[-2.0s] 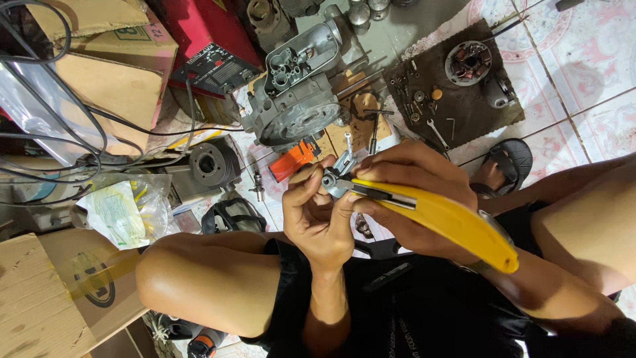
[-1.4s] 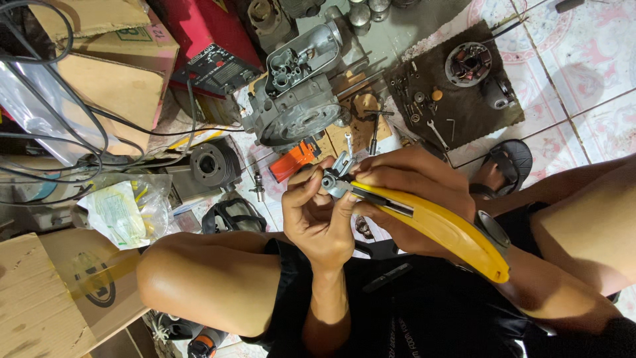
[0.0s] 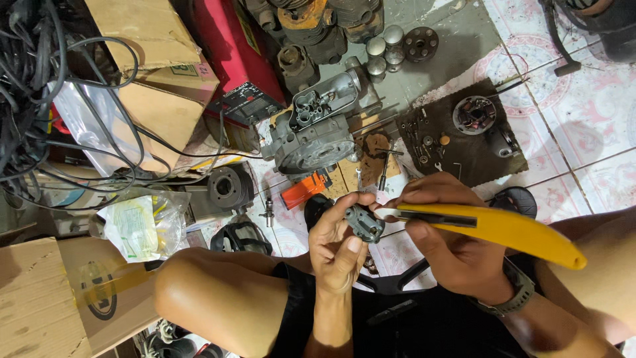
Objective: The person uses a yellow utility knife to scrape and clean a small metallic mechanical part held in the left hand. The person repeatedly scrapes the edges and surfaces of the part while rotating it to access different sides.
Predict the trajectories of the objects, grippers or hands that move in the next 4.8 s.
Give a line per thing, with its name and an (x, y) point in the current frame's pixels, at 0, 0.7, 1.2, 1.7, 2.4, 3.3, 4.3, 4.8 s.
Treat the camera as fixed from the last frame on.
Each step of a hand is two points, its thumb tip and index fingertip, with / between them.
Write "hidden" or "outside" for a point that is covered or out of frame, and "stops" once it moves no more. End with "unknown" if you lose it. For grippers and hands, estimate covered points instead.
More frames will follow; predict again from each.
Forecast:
yellow utility knife: (487, 225) (474, 218) (460, 227) (467, 224) (451, 222) (435, 208) (427, 220) (427, 219)
small gray metal part: (364, 224) (355, 218) (348, 221) (355, 215) (355, 226) (351, 226) (340, 231) (341, 230)
left hand: (358, 240)/(351, 197) (344, 229)/(351, 203) (346, 231)/(339, 216) (347, 228)/(347, 196) (335, 208)/(356, 208) (318, 213)/(359, 207) (300, 207)/(350, 217) (302, 204)/(351, 216)
right hand: (413, 226)/(410, 197) (394, 219)/(398, 200) (385, 229)/(387, 211) (389, 227)/(393, 208) (377, 228)/(377, 212) (370, 228)/(367, 210) (364, 236)/(360, 220) (364, 235)/(358, 222)

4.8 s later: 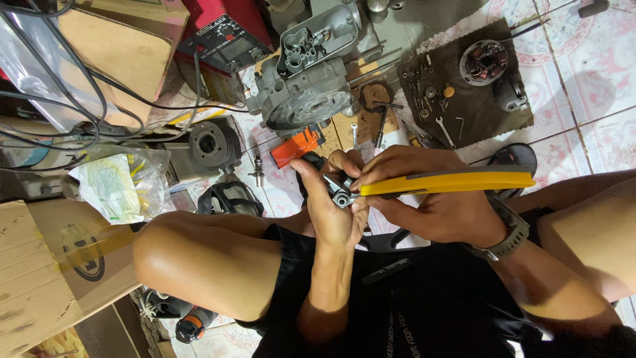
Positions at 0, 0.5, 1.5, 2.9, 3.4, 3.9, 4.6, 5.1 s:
left hand: (294, 164)/(351, 177) (297, 164)/(353, 178) (304, 164)/(354, 178) (308, 158)/(352, 180) (308, 158)/(352, 180) (307, 157)/(353, 179) stops

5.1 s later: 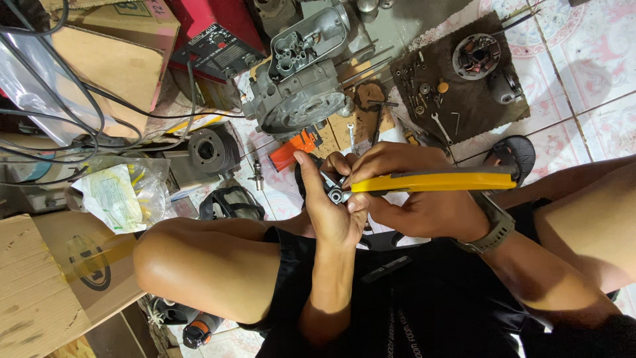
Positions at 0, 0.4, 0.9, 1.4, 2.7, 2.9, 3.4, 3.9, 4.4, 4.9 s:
yellow utility knife: (432, 181) (430, 184) (427, 189) (427, 188) (436, 181) (439, 185) (460, 174) (462, 177) (480, 154) (479, 156)
small gray metal part: (333, 191) (331, 189) (331, 188) (332, 187) (336, 195) (338, 199) (338, 209) (336, 185) (352, 170) (352, 172)
left hand: (297, 155)/(342, 177) (297, 155)/(341, 176) (295, 156)/(339, 175) (295, 155)/(339, 174) (295, 159)/(342, 182) (298, 162)/(345, 184) (292, 182)/(348, 191) (308, 176)/(331, 166) (346, 178)/(347, 151) (355, 188)/(349, 152)
right hand: (353, 200)/(353, 187) (354, 200)/(351, 190) (353, 200)/(347, 190) (352, 198)/(347, 193) (360, 199)/(354, 187) (364, 199)/(356, 192) (378, 205)/(372, 189) (376, 196)/(376, 176) (391, 166)/(396, 149) (389, 170)/(392, 151)

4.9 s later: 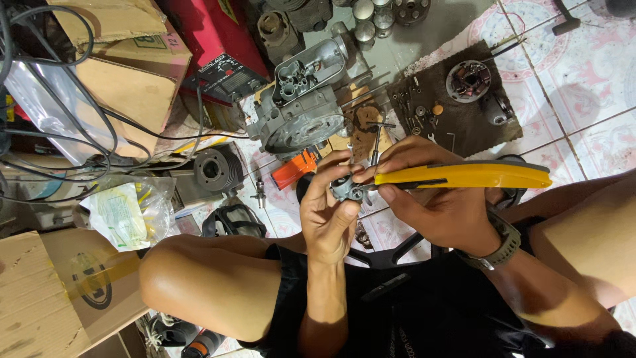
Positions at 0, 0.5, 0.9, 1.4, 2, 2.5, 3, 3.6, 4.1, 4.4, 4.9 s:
left hand: (351, 205)/(346, 171) (349, 207)/(348, 170) (346, 207)/(351, 172) (344, 208)/(351, 173) (344, 206)/(353, 173) (342, 205)/(356, 173) stops
right hand: (381, 188)/(384, 170) (384, 191)/(387, 173) (383, 195)/(381, 178) (382, 200)/(382, 181) (384, 197)/(384, 178) (384, 194)/(383, 178) (383, 197)/(383, 178) (382, 197)/(378, 177) (380, 195)/(374, 179) (383, 194)/(378, 178) (381, 197)/(379, 179)

